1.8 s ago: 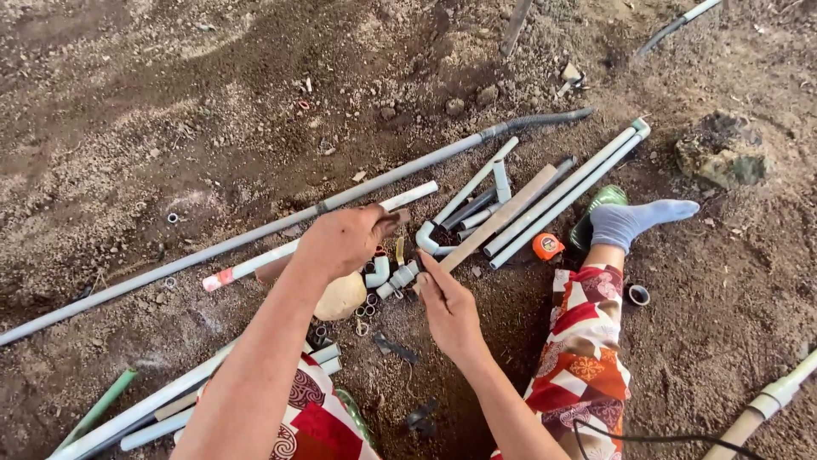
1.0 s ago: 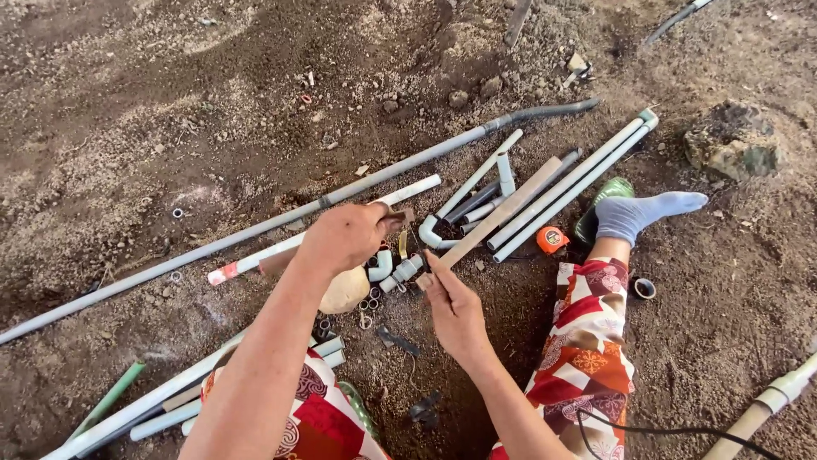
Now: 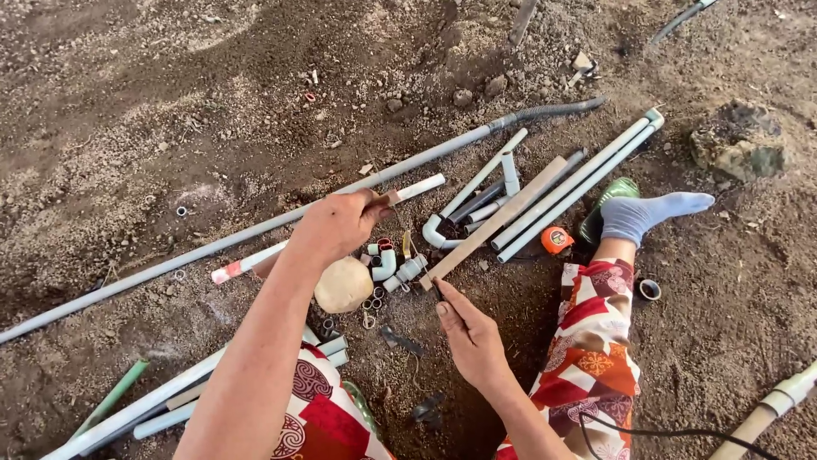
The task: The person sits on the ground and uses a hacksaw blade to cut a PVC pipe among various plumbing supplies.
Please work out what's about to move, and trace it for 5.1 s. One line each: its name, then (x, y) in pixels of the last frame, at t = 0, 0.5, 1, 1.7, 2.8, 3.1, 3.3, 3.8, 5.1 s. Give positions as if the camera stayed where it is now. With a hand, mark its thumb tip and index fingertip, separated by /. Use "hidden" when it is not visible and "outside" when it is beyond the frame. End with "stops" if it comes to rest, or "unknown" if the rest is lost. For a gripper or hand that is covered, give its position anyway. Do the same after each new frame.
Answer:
hacksaw blade with black taped handle: (414, 240) (408, 222) (409, 233) (423, 231) (412, 227) (411, 231) (400, 243) (403, 232) (401, 249)
short brown PVC pipe: (325, 234) (339, 241) (324, 237) (341, 245) (337, 235) (336, 237) (321, 230) stops
left hand: (382, 208)/(370, 217) (395, 219)/(382, 222) (379, 212)/(366, 220) (395, 220)/(385, 225) (386, 210)/(374, 213) (380, 213)/(374, 218) (362, 197)/(352, 213) (365, 200)/(360, 211) (366, 214)/(354, 215)
right hand: (440, 313)/(437, 282) (437, 287)/(434, 262) (436, 296)/(432, 269) (440, 287)/(430, 261) (431, 290)/(428, 262) (431, 285)/(425, 261) (421, 304)/(421, 272) (425, 286)/(419, 260) (434, 311)/(430, 280)

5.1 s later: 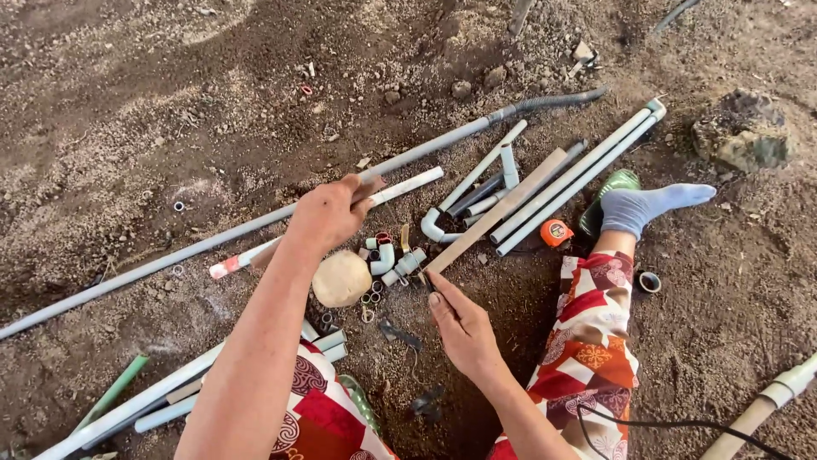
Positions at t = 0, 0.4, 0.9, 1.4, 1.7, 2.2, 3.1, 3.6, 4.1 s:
hacksaw blade with black taped handle: (400, 240) (401, 241) (401, 246) (401, 245) (401, 246) (412, 229) (393, 239) (418, 235) (408, 236)
short brown PVC pipe: (318, 225) (315, 226) (315, 229) (314, 231) (314, 231) (333, 236) (307, 229) (324, 231) (324, 232)
left hand: (364, 204)/(352, 205) (364, 207)/(350, 209) (366, 210)/(350, 215) (365, 207)/(348, 213) (366, 209)/(348, 215) (384, 227)/(370, 226) (361, 208)/(346, 212) (381, 210)/(364, 212) (381, 217)/(363, 212)
right hand: (432, 302)/(428, 271) (431, 307)/(426, 275) (433, 313)/(428, 283) (434, 313)/(429, 285) (432, 313)/(427, 285) (430, 276)/(421, 253) (428, 303)/(422, 278) (444, 288)/(436, 266) (435, 295)/(428, 274)

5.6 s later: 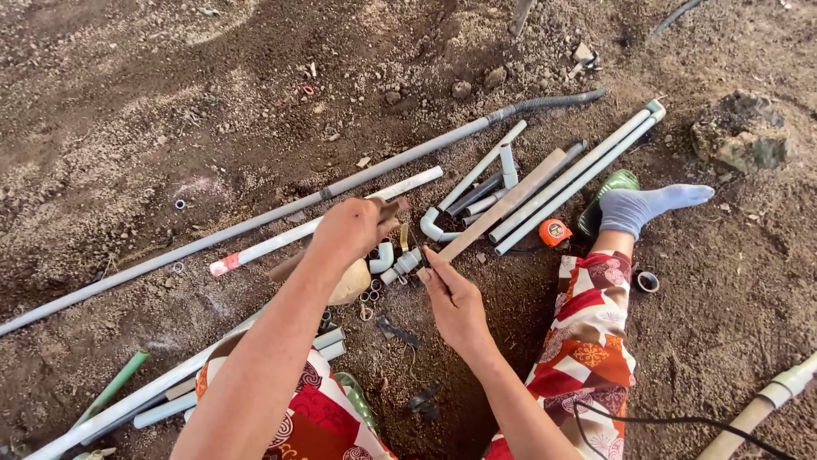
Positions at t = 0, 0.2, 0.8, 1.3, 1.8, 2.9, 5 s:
hacksaw blade with black taped handle: (408, 224) (402, 223) (403, 231) (412, 217) (417, 236) (408, 233) (389, 204)
short brown PVC pipe: (338, 239) (330, 238) (331, 223) (364, 202) (328, 213) (323, 211) (334, 203)
left hand: (388, 222)/(378, 225) (389, 234)/(369, 232) (388, 201)/(370, 203) (378, 189)/(392, 179) (374, 182)/(365, 195) (373, 177)/(359, 184) (367, 156)/(361, 164)
right hand: (429, 278)/(426, 250) (421, 284)/(418, 254) (439, 301)/(430, 273) (456, 290)/(445, 265) (446, 305)/(444, 273) (433, 296)/(426, 272) unknown

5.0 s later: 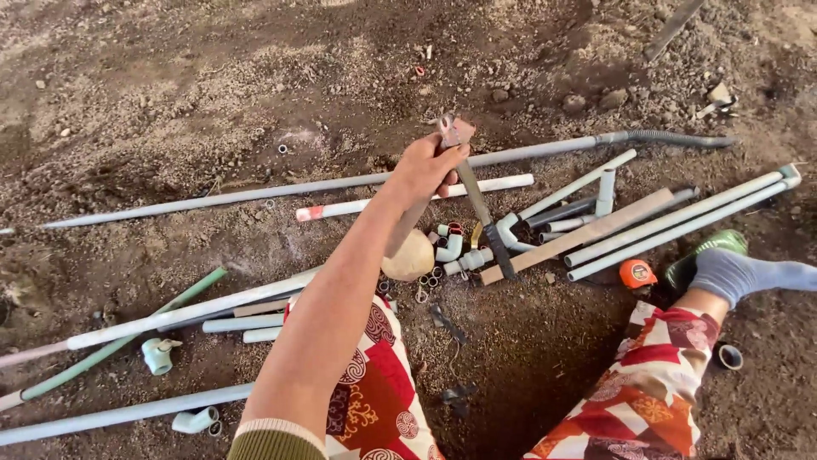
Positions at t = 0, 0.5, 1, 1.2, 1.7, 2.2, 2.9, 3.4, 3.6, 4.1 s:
hacksaw blade with black taped handle: (477, 202) (468, 192) (469, 199) (470, 201) (462, 187) (477, 197) (500, 224) (502, 230) (502, 228) (502, 235)
short brown PVC pipe: (424, 189) (430, 188) (431, 194) (430, 194) (406, 191) (418, 205) (439, 208) (436, 191) (429, 196) (422, 201)
left hand: (470, 149)/(459, 157) (476, 153)/(466, 156) (477, 160)/(466, 165) (476, 158)/(464, 166) (448, 147)/(446, 156) (453, 152)/(451, 160) (495, 171)/(481, 177) (484, 174)/(481, 176) (488, 182)/(483, 188) (484, 183)/(470, 190)

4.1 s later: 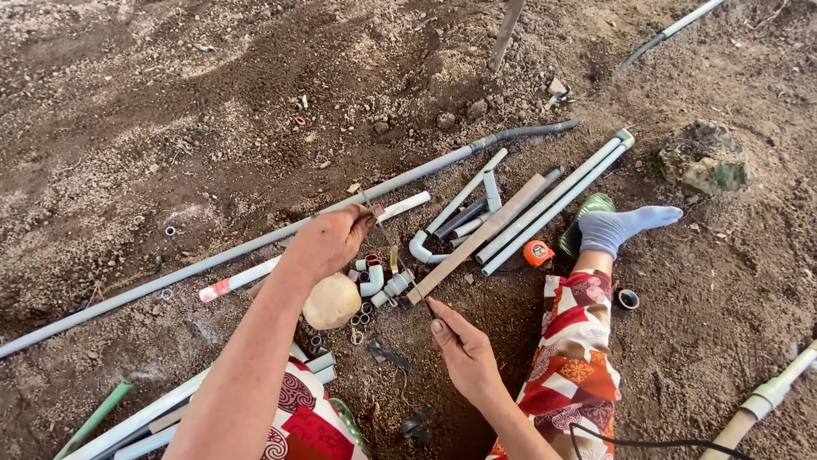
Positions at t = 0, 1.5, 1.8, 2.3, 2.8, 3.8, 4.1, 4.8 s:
hacksaw blade with black taped handle: (400, 262) (392, 262) (404, 264) (400, 262) (399, 266) (382, 261) (402, 245) (391, 255)
short brown PVC pipe: (317, 252) (313, 241) (328, 238) (319, 243) (313, 250) (304, 256) (336, 267) (302, 230)
left hand: (370, 220)/(361, 229) (347, 214)/(344, 230) (360, 203)/(370, 213) (364, 210)/(360, 222) (361, 216)/(350, 232) (354, 226)/(346, 233) (380, 244)/(373, 250) (335, 183)/(328, 219)
right hand: (433, 329)/(429, 300) (428, 329)/(425, 300) (439, 330)/(430, 303) (432, 331)/(427, 299) (435, 332)/(428, 303) (409, 315)/(401, 294) (416, 285)/(410, 266) (431, 325)/(427, 302)

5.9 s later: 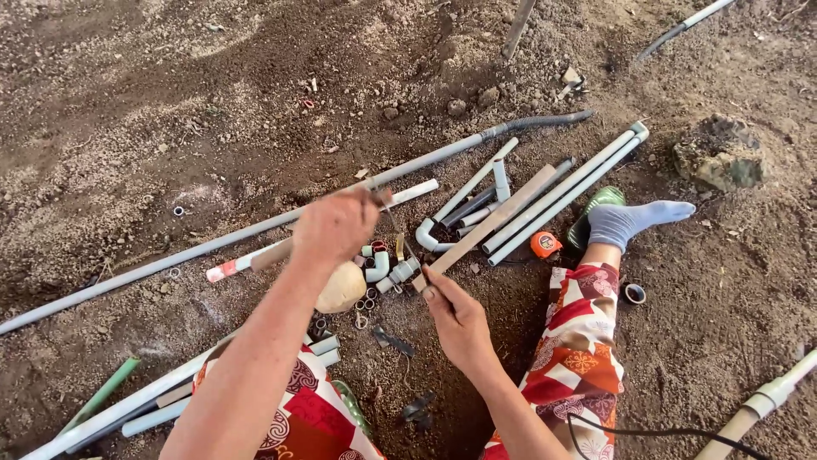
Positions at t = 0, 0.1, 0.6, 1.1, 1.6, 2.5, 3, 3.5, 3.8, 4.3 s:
hacksaw blade with black taped handle: (402, 236) (411, 230) (379, 243) (402, 221) (384, 223) (395, 247) (390, 251) (409, 250) (408, 240) (403, 250)
short brown PVC pipe: (320, 229) (344, 242) (296, 218) (334, 236) (309, 226) (315, 227) (317, 234) (330, 228) (310, 218) (318, 228)
left hand: (367, 196)/(354, 217) (390, 214)/(379, 234) (336, 170)/(332, 188) (380, 201)/(368, 225) (335, 196)/(335, 181) (345, 196)/(346, 176) (350, 203)/(342, 203) (367, 187)/(360, 205) (334, 189)/(338, 159) (345, 195)/(343, 187)
right hand: (430, 291)/(421, 269) (427, 267)/(419, 245) (408, 306)/(399, 281) (418, 264)/(416, 242) (418, 283)/(409, 262) (421, 310)/(411, 301) (415, 325)/(410, 297) (437, 317)/(425, 288) (451, 320)/(448, 285) (436, 322)/(433, 291)

